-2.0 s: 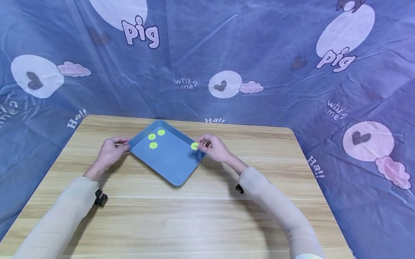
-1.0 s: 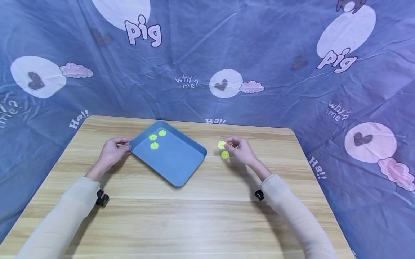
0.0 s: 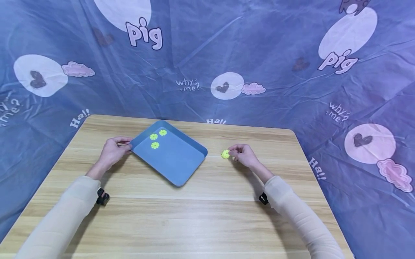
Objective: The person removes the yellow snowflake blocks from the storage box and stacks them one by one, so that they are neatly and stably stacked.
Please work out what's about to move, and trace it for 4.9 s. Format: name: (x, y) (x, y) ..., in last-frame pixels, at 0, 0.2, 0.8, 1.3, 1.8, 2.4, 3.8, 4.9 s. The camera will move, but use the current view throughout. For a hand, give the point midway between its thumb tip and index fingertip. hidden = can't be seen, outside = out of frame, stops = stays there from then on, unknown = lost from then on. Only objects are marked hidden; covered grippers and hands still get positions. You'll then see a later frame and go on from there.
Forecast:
right hand: (233, 153) (233, 153) (233, 153) (233, 150) (218, 144) (196, 141) (156, 134) (156, 146)

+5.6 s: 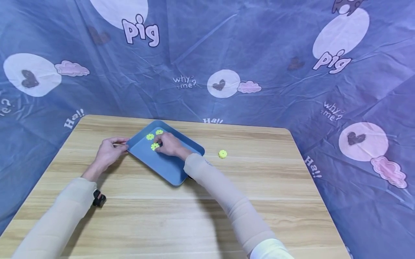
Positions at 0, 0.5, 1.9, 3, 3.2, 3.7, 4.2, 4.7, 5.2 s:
yellow snowflake block: (155, 147) (157, 148) (181, 145) (215, 142) (220, 144) (222, 150) (222, 152) stops
right hand: (156, 147) (161, 146) (186, 144) (223, 142) (227, 144) (229, 150) (230, 151) (230, 150) (219, 141)

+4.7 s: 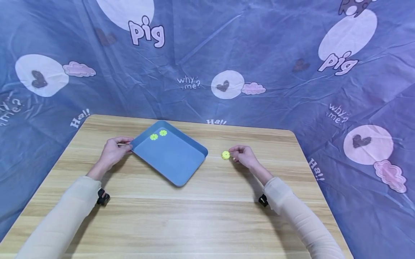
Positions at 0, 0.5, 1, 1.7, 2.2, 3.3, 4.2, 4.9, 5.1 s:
yellow snowflake block: (163, 133) (163, 133) (163, 133) (163, 133) (163, 133) (161, 138) (163, 144) (164, 149) (165, 149)
right hand: (234, 153) (223, 144) (202, 137) (175, 138) (164, 135) (162, 142) (163, 145) (164, 149) (165, 150)

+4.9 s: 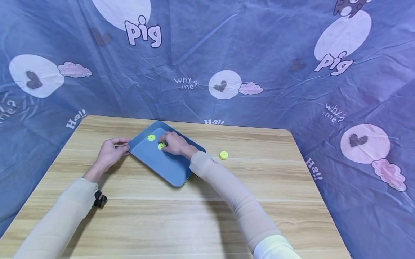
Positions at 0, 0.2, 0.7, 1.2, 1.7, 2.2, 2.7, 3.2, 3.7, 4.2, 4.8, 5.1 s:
yellow snowflake block: (161, 146) (162, 146) (163, 145) (168, 145) (178, 144) (194, 148) (209, 147) (221, 148) (224, 149) (224, 153) stops
right hand: (162, 147) (162, 147) (167, 144) (172, 144) (182, 144) (199, 147) (215, 147) (228, 147) (232, 150) (232, 153) stops

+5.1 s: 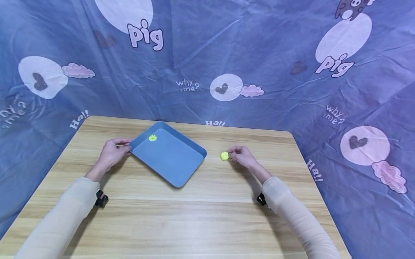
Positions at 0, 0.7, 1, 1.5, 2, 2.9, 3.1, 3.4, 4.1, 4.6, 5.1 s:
right hand: (232, 155) (231, 151) (224, 144) (201, 136) (177, 134) (157, 128) (157, 125) (155, 127) (153, 136) (154, 138) (155, 140)

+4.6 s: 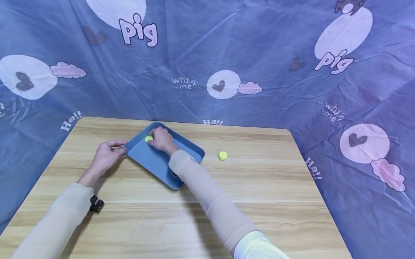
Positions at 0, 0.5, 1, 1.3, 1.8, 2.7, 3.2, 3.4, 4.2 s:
yellow snowflake block: (149, 138) (149, 140) (149, 138) (152, 138) (156, 143) (186, 141) (208, 138) (214, 141) (224, 154)
right hand: (150, 138) (151, 140) (153, 137) (156, 136) (160, 139) (191, 140) (215, 138) (221, 140) (230, 153)

